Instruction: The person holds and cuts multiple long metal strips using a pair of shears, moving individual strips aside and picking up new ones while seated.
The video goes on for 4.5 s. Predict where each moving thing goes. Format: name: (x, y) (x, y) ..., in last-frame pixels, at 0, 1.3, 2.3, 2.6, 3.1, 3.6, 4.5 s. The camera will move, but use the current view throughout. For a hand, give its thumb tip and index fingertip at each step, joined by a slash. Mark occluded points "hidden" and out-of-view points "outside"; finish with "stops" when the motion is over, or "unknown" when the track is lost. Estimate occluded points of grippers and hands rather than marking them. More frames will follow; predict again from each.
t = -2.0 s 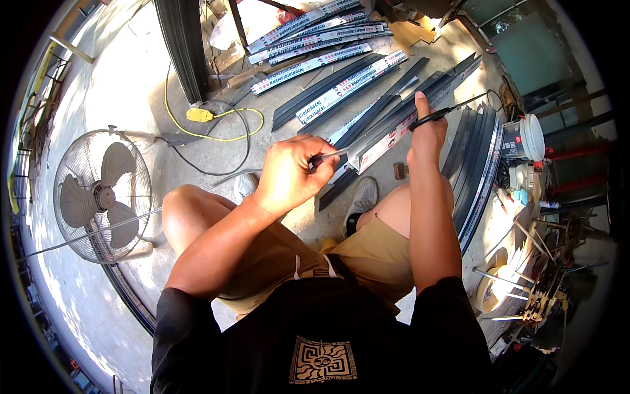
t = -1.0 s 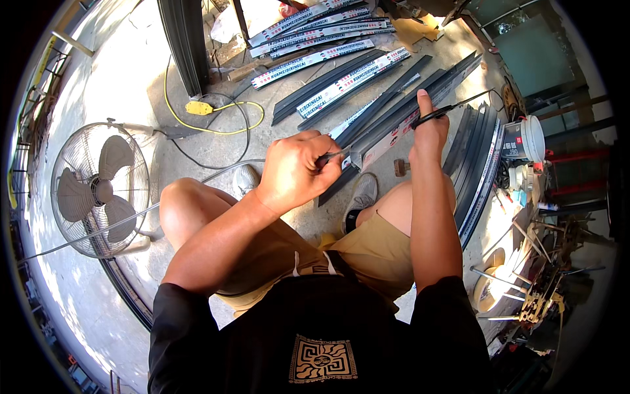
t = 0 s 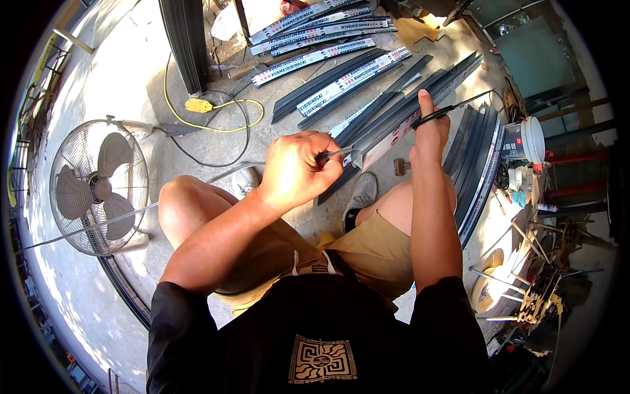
black-handled shears: (445, 110) (448, 108) (435, 108) (483, 116) (447, 115) (434, 111) hidden
dark metal strip with white printed film: (408, 115) (415, 104) (394, 94) (422, 103) (402, 93) (381, 86) (388, 130)
long thin grey sealing strip: (231, 170) (224, 181) (214, 185) (213, 185) (204, 135) (190, 141) (43, 222)
left hand: (339, 154)/(332, 154) (335, 159)/(328, 157) (338, 134)/(338, 125) (325, 136)/(326, 129) (320, 98)/(315, 94) (331, 88)/(335, 77) unknown
right hand: (424, 90)/(424, 95) (409, 91)/(427, 102) (402, 94)/(409, 99) (470, 91)/(459, 99) (424, 92)/(420, 100) (395, 93)/(406, 93) (455, 102)/(471, 91)

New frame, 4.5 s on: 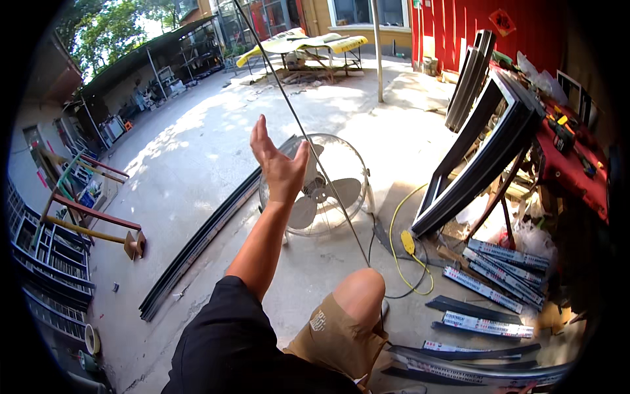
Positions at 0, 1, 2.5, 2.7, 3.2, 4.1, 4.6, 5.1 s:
black-handled shears: hidden hidden hidden (525, 392) outside (491, 378) (481, 375) (477, 373)
dark metal strip with white printed film: (472, 372) hidden (481, 391) (493, 379) (495, 383) (486, 362) (480, 354) (474, 353)
long thin grey sealing strip: (320, 163) (325, 223) (323, 277) (396, 325) (396, 323) (430, 305) (429, 296) (424, 293)
left hand: (305, 140)/(266, 115) (326, 288)/(322, 291) (419, 307)/(418, 299) (438, 330)/(449, 322) (437, 370)/(448, 367) (486, 350)/(488, 344) (497, 339)/(491, 336) (496, 336)/(484, 334)
right hand: (520, 382)/(535, 380) (511, 377)/(525, 371) outside/(526, 390) (527, 383)/(528, 374) (523, 387)/(526, 374) (493, 365)/(500, 352) (480, 363)/(489, 349) (474, 361)/(486, 345)

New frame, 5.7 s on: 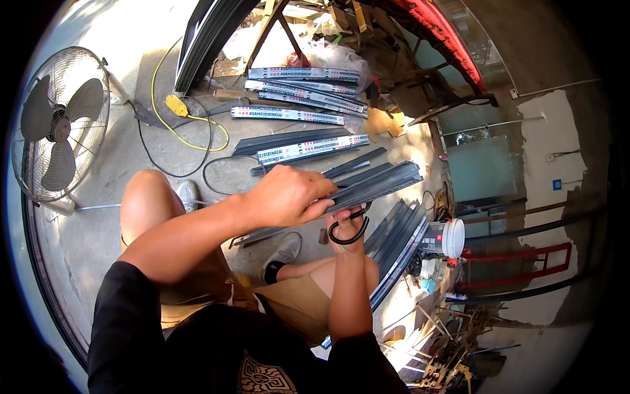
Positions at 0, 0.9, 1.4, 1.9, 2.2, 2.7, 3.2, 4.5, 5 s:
black-handled shears: (351, 223) (409, 199) (397, 191) (266, 234) (272, 219) (280, 215) (281, 217) (278, 222) (301, 228)
dark metal strip with white printed film: (335, 200) (375, 203) (271, 109) (184, 67) (191, 77) (200, 81) (203, 84) (290, 164) (317, 216)
long thin grey sealing strip: (212, 163) (223, 205) stops
left hand: (327, 202)/(327, 192) (323, 233)/(335, 196) (295, 92)/(288, 86) (180, 48)/(183, 28) (172, 58)/(185, 23) (177, 62)/(197, 21) (194, 75)/(213, 29) (289, 170)/(284, 158) (244, 168)/(248, 152)
right hand: (345, 215)/(343, 182) (422, 205)/(405, 175) (391, 184)/(371, 179) (274, 238)/(240, 250) (277, 216)/(240, 228) (291, 201)/(251, 218) (292, 202)/(257, 222) (263, 211)/(273, 215) (290, 216)/(293, 227)

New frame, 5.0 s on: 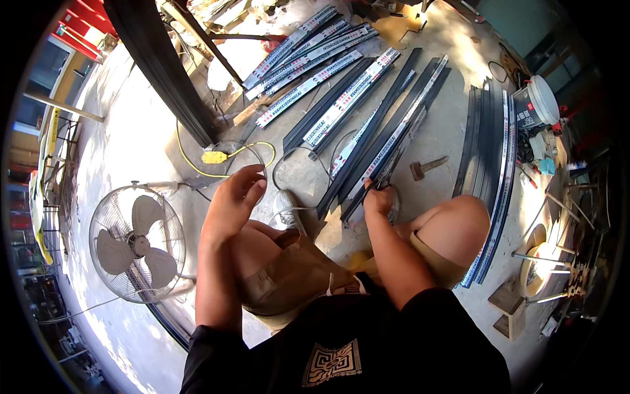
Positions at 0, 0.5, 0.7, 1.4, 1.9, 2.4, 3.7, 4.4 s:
black-handled shears: (382, 179) (386, 165) (375, 162) (328, 151) (324, 157) (288, 94) (452, 113) (459, 113)
long thin grey sealing strip: (298, 208) (298, 208) (298, 208) (286, 197) (269, 193) (135, 174) (302, 132) (343, 121)
left hand: (260, 181)/(259, 164) (268, 201)/(264, 185) (270, 201)/(269, 181) (275, 220)/(274, 188) (269, 213)/(267, 190) (268, 189)/(260, 161) (307, 159)/(308, 149) (321, 152)/(320, 139)
right hand: (364, 175)/(375, 183) (376, 169)/(385, 176) (363, 168)/(372, 174) (329, 162)/(336, 161) (315, 152)/(316, 156) (288, 108)/(283, 112) (441, 119)/(439, 116) (450, 124)/(449, 123)

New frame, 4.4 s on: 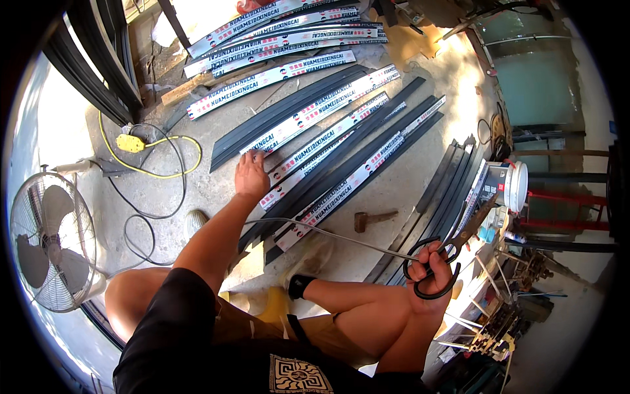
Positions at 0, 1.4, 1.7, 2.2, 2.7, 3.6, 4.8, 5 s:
black-handled shears: (453, 246) (452, 255) (452, 253) (453, 259) (458, 268) (345, 319) (299, 263) (296, 261)
dark metal strip with white printed film: (323, 107) (328, 115) (332, 122) (332, 119) (304, 115) (256, 177) (245, 190) (246, 188)
long thin grey sealing strip: (310, 227) (324, 231) (326, 234) (348, 293) outside (315, 383) (259, 365) (260, 355)
left hand: (262, 171)/(265, 153) (265, 169)/(253, 149) (263, 170)/(258, 156) (274, 178)/(274, 164) (255, 178)/(261, 156) (234, 271)/(272, 274) (211, 276)/(243, 296) (217, 276)/(248, 284)
right hand: (435, 254)/(434, 247) (432, 263)/(432, 256) (432, 262)/(431, 255) (434, 262)/(432, 256) (441, 262)/(440, 258) (311, 324)/(316, 318) (286, 271)/(295, 270) (280, 274)/(290, 267)

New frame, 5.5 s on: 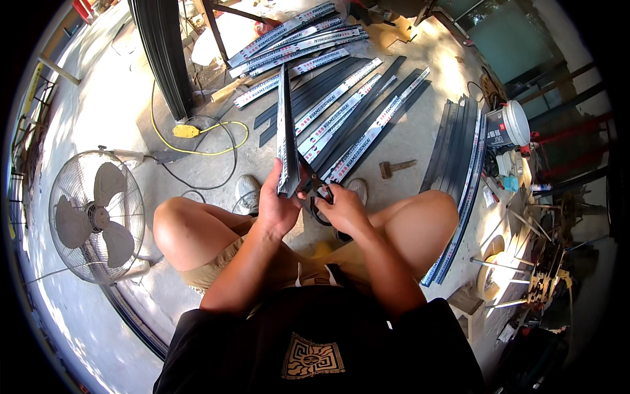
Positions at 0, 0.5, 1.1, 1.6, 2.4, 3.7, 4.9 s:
black-handled shears: (315, 184) (321, 193) (325, 185) (340, 180) (343, 186) (337, 203) (341, 203)
dark metal strip with white printed film: (286, 133) (295, 132) (294, 127) (301, 127) (306, 128) stops
long thin grey sealing strip: (59, 272) (59, 272) (317, 205) (326, 201) (335, 192) (330, 240) (326, 237)
left hand: (275, 157)/(296, 159) (284, 160)/(302, 163) (282, 148)/(309, 154) (294, 144)/(320, 152) (307, 146)/(328, 148) (322, 154)/(341, 161) (328, 158)/(344, 168)
right hand: (318, 197)/(327, 193) (322, 204)/(331, 195) (331, 195)/(339, 178) (323, 199)/(327, 184) (349, 194)/(360, 194) (349, 185)/(357, 201) (347, 177)/(356, 192)

